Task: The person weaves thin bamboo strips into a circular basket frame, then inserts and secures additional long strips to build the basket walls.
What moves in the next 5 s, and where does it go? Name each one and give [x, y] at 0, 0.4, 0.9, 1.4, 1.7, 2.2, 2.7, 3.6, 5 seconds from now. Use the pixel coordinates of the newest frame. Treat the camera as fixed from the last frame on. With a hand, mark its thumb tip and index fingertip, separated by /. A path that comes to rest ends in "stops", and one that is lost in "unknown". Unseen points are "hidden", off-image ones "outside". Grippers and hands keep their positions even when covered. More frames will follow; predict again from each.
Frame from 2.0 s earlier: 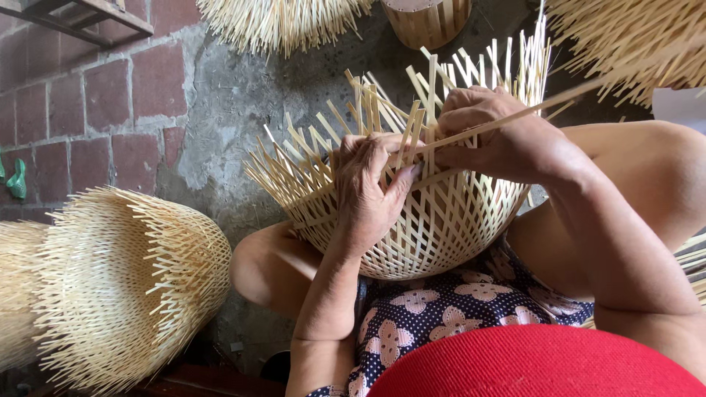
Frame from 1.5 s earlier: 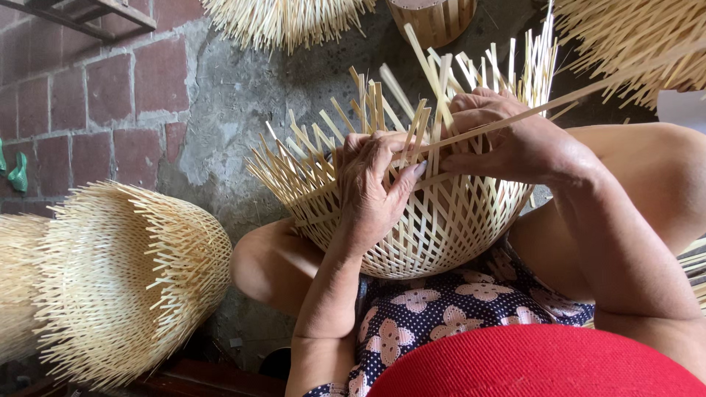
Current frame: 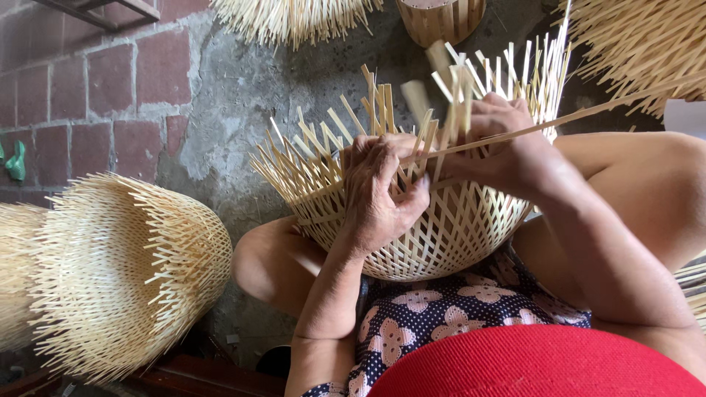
unfinished open-weave bamboo basket: [422, 187] [419, 188] [417, 189] [418, 190] [415, 190] [416, 195] [414, 195] [423, 189] [408, 183]
long thin bamboo strip: [552, 122] [548, 123] [546, 104] [549, 117] [549, 98] [556, 108] [547, 110] [554, 123] [544, 94]
left hand: [419, 175]/[417, 150] [430, 168]/[423, 145] [428, 162]/[419, 145] [435, 166]/[422, 136] [438, 153]/[426, 144] [441, 168]/[437, 149] [443, 174]/[430, 130] [446, 189]/[408, 147] [448, 186]/[407, 141]
right hand: [436, 172]/[446, 153] [454, 153]/[452, 148] [451, 170]/[444, 145] [468, 137]/[456, 118] [471, 144]/[471, 136] [451, 154]/[449, 134] [504, 157]/[495, 153] [503, 136]/[531, 121] [447, 135]/[439, 110]

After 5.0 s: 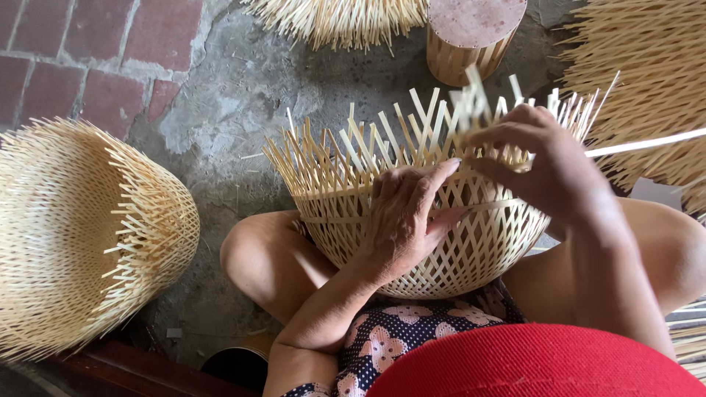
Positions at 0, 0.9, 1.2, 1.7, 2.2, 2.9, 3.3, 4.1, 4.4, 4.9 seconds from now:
unfinished open-weave bamboo basket: [430, 204] [424, 201] [422, 200] [426, 197] [420, 189] [408, 182] [406, 185] [409, 185] [423, 186] [445, 197]
long thin bamboo strip: [574, 156] [567, 147] [560, 143] [554, 146] [550, 135] [533, 121] [534, 123] [542, 122] [559, 124] [587, 160]
left hand: [464, 215]/[449, 165] [469, 211]/[430, 153] [464, 211]/[426, 151] [467, 209]/[421, 154] [449, 204]/[385, 155] [446, 194]/[383, 143] [448, 193]/[386, 143] [450, 198]/[402, 148] [450, 202]/[407, 150] [448, 214]/[413, 158]
right hand: [476, 169]/[473, 146] [453, 165]/[456, 146] [457, 155]/[461, 142] [436, 159]/[437, 144] [425, 164]/[434, 124] [426, 141]/[438, 117] [430, 162]/[432, 127] [436, 140]/[433, 129] [551, 123]/[564, 106] [562, 165]/[590, 173]

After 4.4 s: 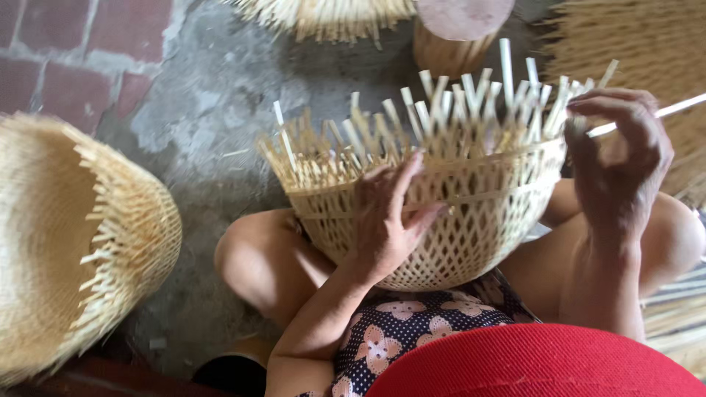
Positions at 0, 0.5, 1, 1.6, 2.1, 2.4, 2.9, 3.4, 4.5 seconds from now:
unfinished open-weave bamboo basket: [428, 193] [444, 203] [455, 202] [417, 213] [427, 204] [439, 186] [441, 184] [449, 186] [435, 187]
long thin bamboo strip: [563, 140] [579, 173] [597, 155] [558, 151] [563, 149] [551, 132] [558, 122] [580, 128] [572, 142]
left hand: [451, 208]/[416, 158] [449, 220]/[421, 166] [440, 214]/[417, 164] [354, 244]/[290, 200] [296, 211]/[285, 173] [301, 176]/[296, 147] [363, 188]/[321, 159] [438, 199]/[429, 147] [432, 175]/[433, 149]
right hand: [554, 138]/[566, 123] [551, 175]/[576, 184] [592, 178]/[598, 181] [513, 155]/[491, 150] [545, 165]/[529, 159] [540, 169]/[532, 161] [546, 161]/[530, 159] [568, 169]/[578, 155] [469, 164]/[482, 133]

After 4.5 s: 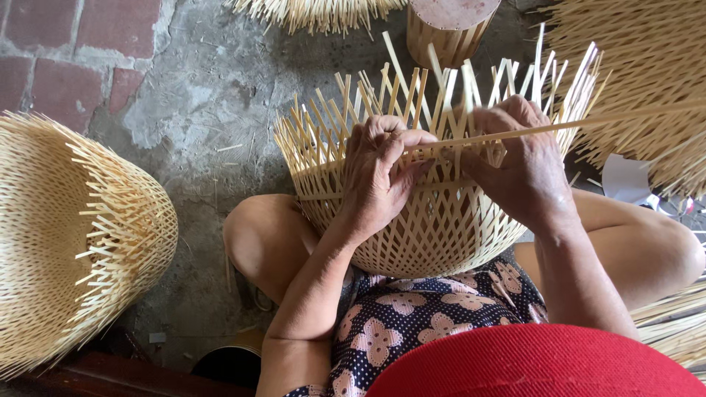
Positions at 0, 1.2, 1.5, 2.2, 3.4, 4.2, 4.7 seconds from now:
long thin bamboo strip: [563, 126] [543, 109] [553, 125] [522, 133] [551, 136] [538, 109] [530, 148]
left hand: [427, 165]/[427, 138] [415, 140]/[409, 112] [429, 164]/[422, 143] [444, 166]/[429, 139] [450, 170]/[439, 138] [448, 167]/[428, 106] [454, 184]/[408, 121]
right hand: [463, 153]/[475, 122] [446, 150]/[450, 139] [450, 156]/[465, 151] [470, 153]/[475, 151] [463, 117]/[503, 90] [487, 174]/[498, 160] [509, 146]/[522, 147]

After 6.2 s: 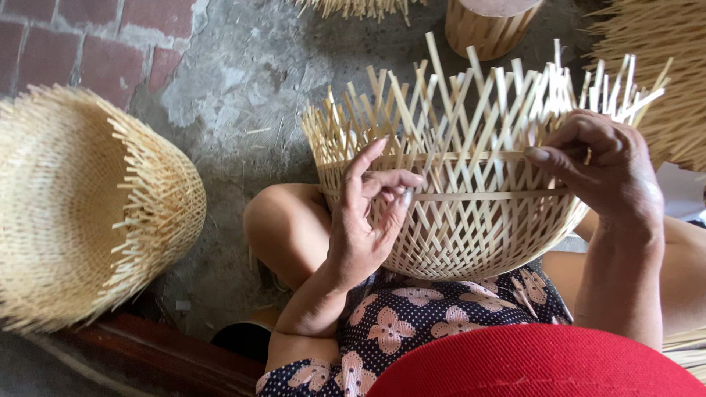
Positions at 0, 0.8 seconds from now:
left hand: [405, 187]/[383, 144] [471, 193]/[462, 146]

